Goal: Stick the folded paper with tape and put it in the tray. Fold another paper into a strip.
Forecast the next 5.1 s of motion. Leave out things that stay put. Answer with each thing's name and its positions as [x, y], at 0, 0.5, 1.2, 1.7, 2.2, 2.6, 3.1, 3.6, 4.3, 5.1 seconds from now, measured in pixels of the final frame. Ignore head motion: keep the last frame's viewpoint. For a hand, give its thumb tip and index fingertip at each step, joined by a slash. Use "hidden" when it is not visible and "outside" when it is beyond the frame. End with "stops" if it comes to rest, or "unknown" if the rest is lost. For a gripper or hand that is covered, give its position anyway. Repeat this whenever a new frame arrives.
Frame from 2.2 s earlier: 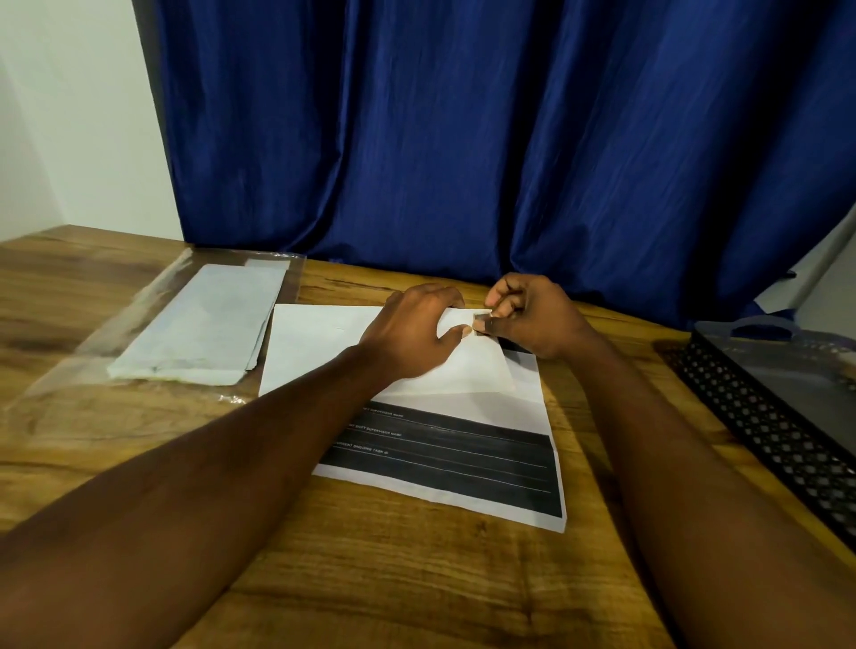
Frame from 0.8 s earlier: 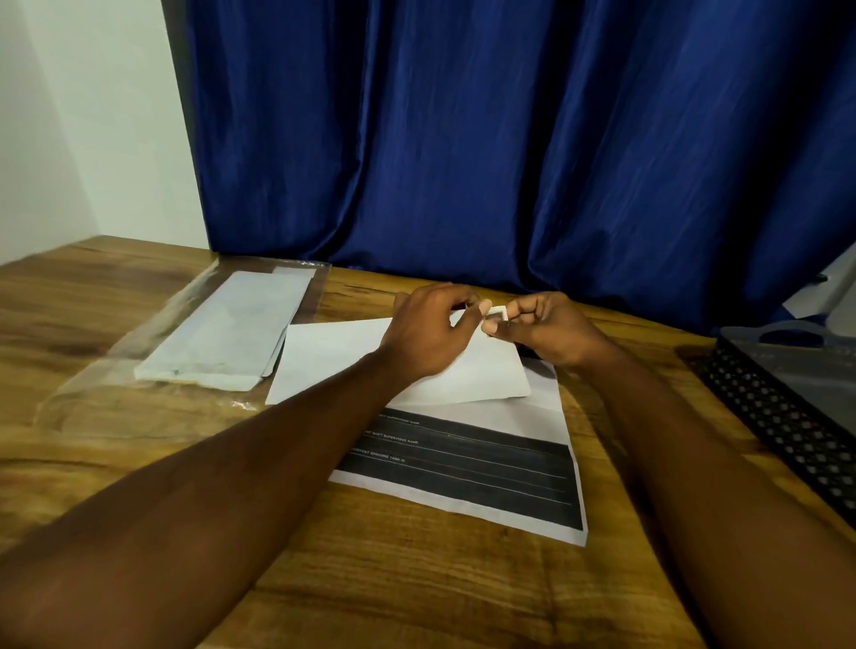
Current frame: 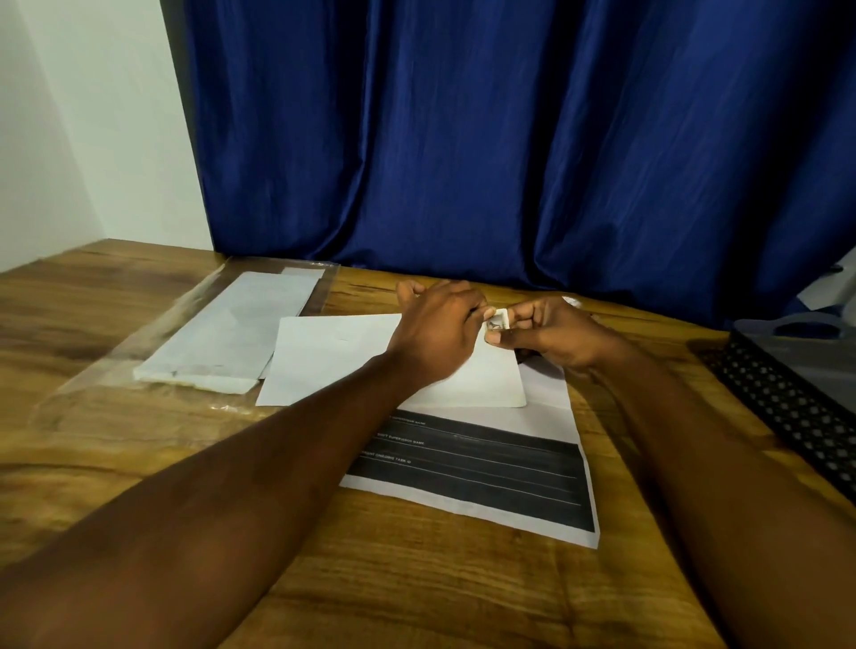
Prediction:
white envelope with a patterned sticker: [393, 359] [390, 356] [417, 322] [441, 277] [449, 282] [474, 274] [604, 225] [837, 311] [810, 412] [839, 412]
left hand: [481, 303]/[479, 316] [481, 296]/[481, 306] [484, 304]/[469, 271] [456, 277]/[409, 269] [436, 298]/[409, 262] [454, 277]/[414, 250] [594, 215]/[563, 228] [781, 268]/[728, 284] [770, 370]/[730, 347] [596, 321]/[571, 314]
right hand: [488, 341]/[483, 332] [490, 322]/[485, 323] [513, 291]/[509, 298] [536, 284]/[534, 281] [532, 285]/[524, 289] [523, 287]/[515, 288] [687, 242]/[672, 248] outside outside [625, 345]/[620, 330]

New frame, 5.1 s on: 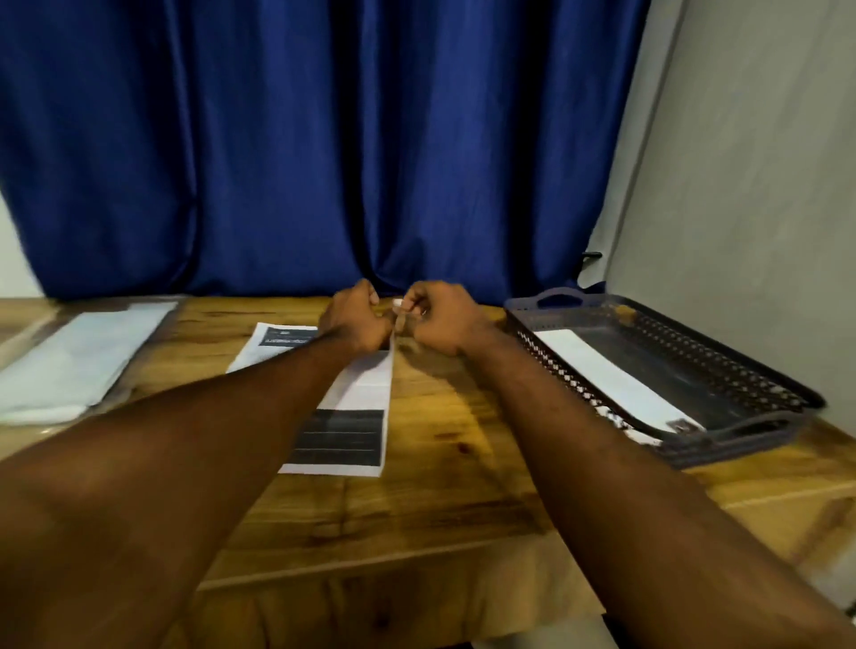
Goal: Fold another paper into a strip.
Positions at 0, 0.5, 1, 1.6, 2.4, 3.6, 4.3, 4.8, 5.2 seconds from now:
printed WS 17 sheet: [345, 392] [236, 391] [227, 366] [212, 358] [190, 350] [202, 355] [218, 350] [211, 350] [195, 342]
left hand: [394, 313]/[374, 310] [246, 334]/[205, 322] [258, 335]/[231, 309] [234, 329]/[228, 314] [224, 329]/[229, 303] [273, 346]/[274, 336] [292, 350]/[269, 330] [282, 336]/[269, 325] [265, 348]/[273, 310]
right hand: [405, 327]/[405, 316] [326, 346]/[352, 327] [322, 338]/[340, 323] [322, 335]/[344, 311] [313, 341]/[332, 284] [277, 349]/[278, 330] [331, 338]/[349, 322] [328, 338]/[349, 322] [311, 344]/[332, 295]

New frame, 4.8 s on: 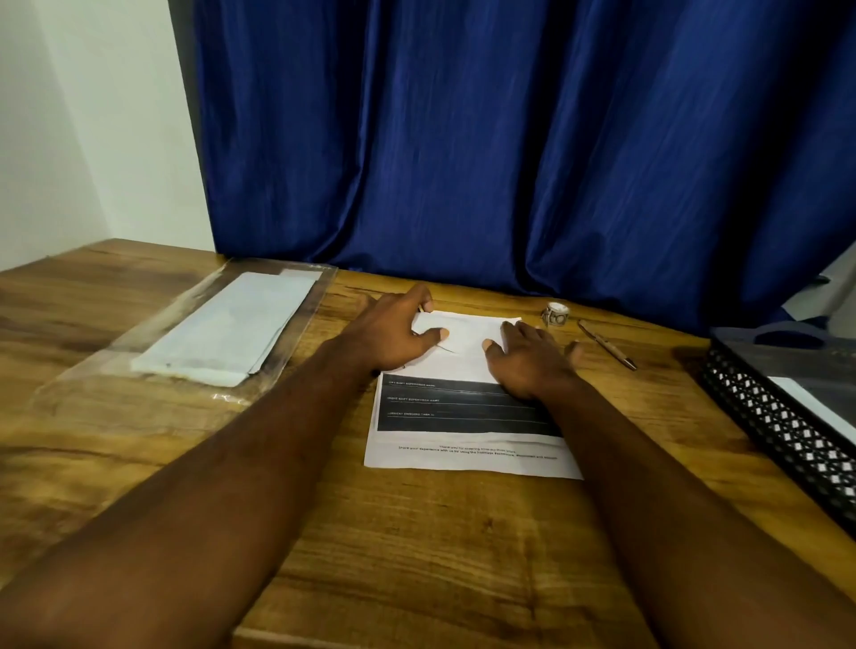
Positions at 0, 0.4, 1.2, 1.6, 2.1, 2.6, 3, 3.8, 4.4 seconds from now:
printed WS 17 sheet: [464, 372] [458, 362] [458, 356] [453, 355] [453, 357] [469, 334] [468, 341] [468, 343] [456, 342]
left hand: [443, 329]/[429, 314] [422, 339]/[434, 298] [447, 342]/[430, 339] [439, 345]/[428, 338] [429, 335]/[441, 301] [448, 316]/[448, 311] [454, 347]/[447, 339] [444, 340]/[439, 317] [428, 332]/[390, 298]
right hand: [485, 338]/[504, 321] [470, 343]/[498, 291] [482, 328]/[479, 342] [461, 341]/[471, 322] [482, 348]/[506, 311] [519, 335]/[514, 328] [495, 337]/[497, 349] [507, 341]/[521, 326] [493, 341]/[495, 322]

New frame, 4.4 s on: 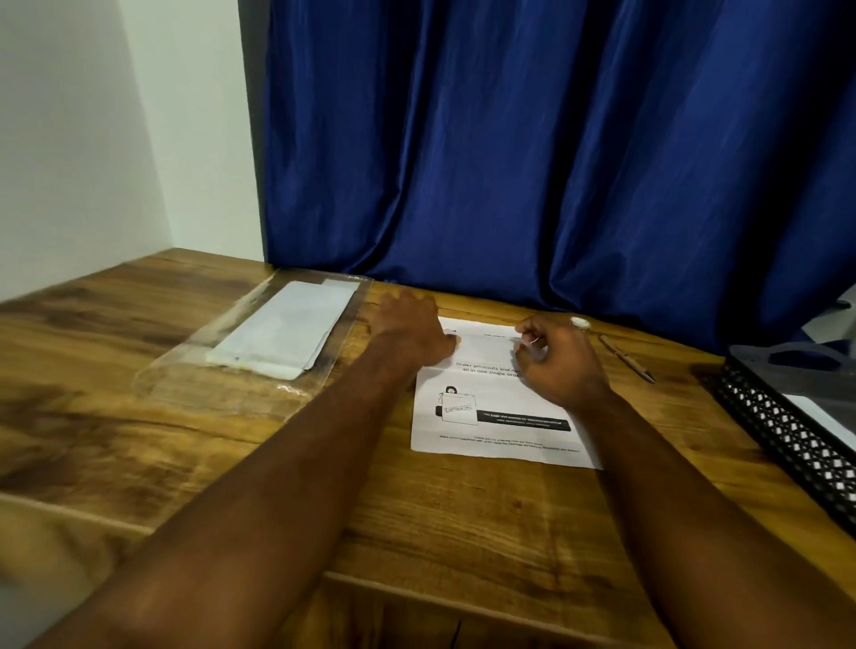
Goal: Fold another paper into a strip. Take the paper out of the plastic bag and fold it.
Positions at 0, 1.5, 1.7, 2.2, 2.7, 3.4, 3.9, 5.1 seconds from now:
white envelope with a yellow flap strip: [284, 328] [284, 328] [284, 328] [277, 332] [278, 333] [260, 319] [327, 268] [449, 297]
clear plastic bag: [259, 345] [263, 337] [254, 344] [249, 353] [245, 360] [219, 362] [181, 379] [281, 299]
left hand: [457, 339]/[422, 307] [272, 301]/[280, 300] [274, 294]/[281, 290] [282, 299]/[285, 293] [284, 294]/[291, 286] [264, 327]/[269, 305] [265, 360]/[263, 357] [403, 275]/[382, 255]
right hand: [516, 349]/[519, 332] [298, 351]/[315, 324] [308, 347]/[310, 318] [321, 348]/[318, 348] [295, 356]/[301, 347] [308, 290]/[300, 281] [463, 196]/[461, 192] [514, 302]/[530, 307]

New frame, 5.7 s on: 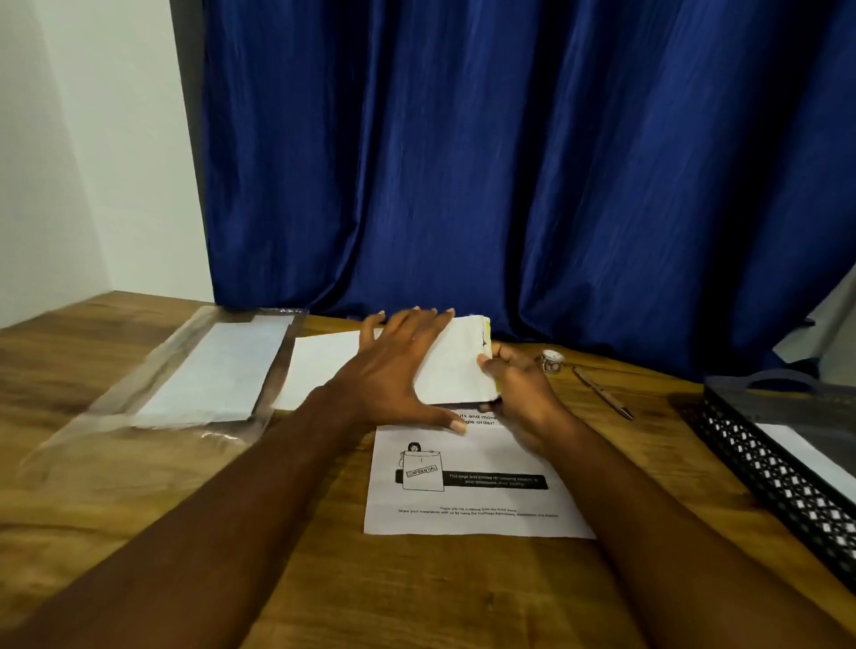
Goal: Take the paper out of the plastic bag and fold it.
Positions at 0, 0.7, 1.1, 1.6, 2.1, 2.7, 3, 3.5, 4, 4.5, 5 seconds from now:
printed WS 17 sheet: [450, 424] [450, 424] [478, 402] [474, 395] [471, 399] [488, 368] [509, 398] [514, 397] [510, 401] [500, 415] [484, 416]
white envelope with a yellow flap strip: [388, 364] [365, 378] [358, 383] [356, 382] [350, 382] [351, 384] [351, 386] [349, 388] [351, 388] [355, 389] [363, 393]
left hand: [462, 421]/[448, 310] [435, 412]/[429, 322] [431, 414]/[422, 325] [425, 414]/[416, 326] [423, 411]/[413, 323] [422, 411]/[412, 329] [422, 412]/[410, 329] [426, 416]/[409, 331] [430, 419]/[415, 335] [436, 421]/[425, 337] [444, 434]/[436, 346]
right hand: [481, 358]/[467, 354] [474, 377]/[487, 337] [446, 406]/[459, 364] [441, 410]/[473, 395] [438, 408]/[470, 403] [484, 325]/[484, 324] [488, 367]/[495, 363] [493, 361]/[498, 357] [480, 374]/[485, 368] [472, 392]/[473, 384] [480, 380]/[483, 356]

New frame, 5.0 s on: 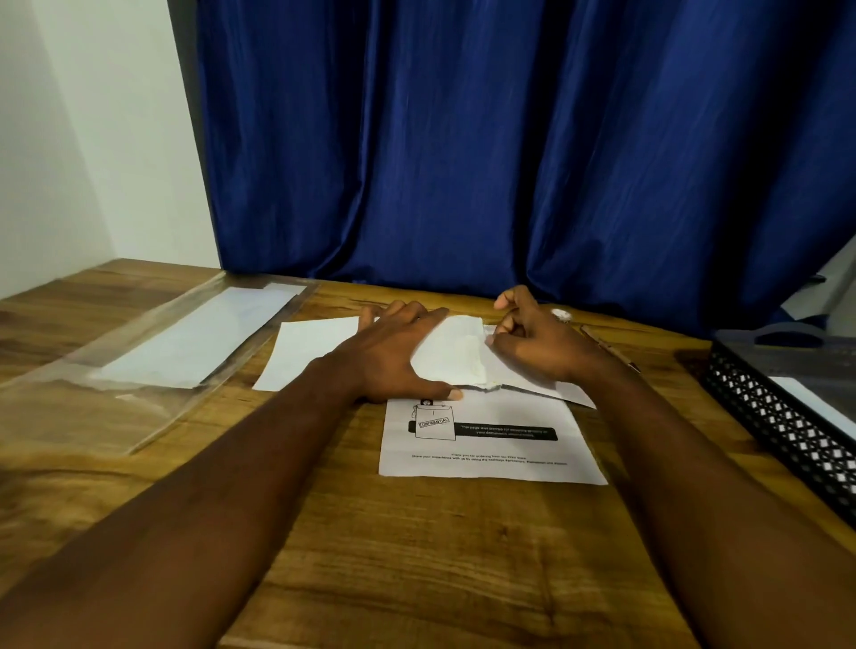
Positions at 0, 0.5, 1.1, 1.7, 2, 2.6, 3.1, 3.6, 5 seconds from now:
printed WS 17 sheet: [500, 364] [501, 366] [502, 352] [480, 363] [478, 354] [474, 350] hidden hidden hidden
white envelope with a yellow flap strip: [376, 352] [374, 351] [362, 349] [354, 343] [353, 341] [357, 343] [361, 344] [354, 347] [368, 373]
left hand: [457, 389]/[447, 306] [456, 385]/[444, 301] [431, 316]/[434, 307] [420, 297]/[423, 302] [419, 294]/[423, 300] [422, 292]/[427, 299] [429, 297]/[432, 303] [421, 298]/[427, 302] [466, 373]/[471, 367]
right hand: [491, 338]/[494, 314] [486, 339]/[489, 296] [504, 333]/[507, 301] [471, 334]/[485, 316] [466, 349]/[468, 322] [453, 344]/[451, 330] [451, 343]/[459, 320] [458, 353]/[465, 335] [485, 364]/[482, 333]

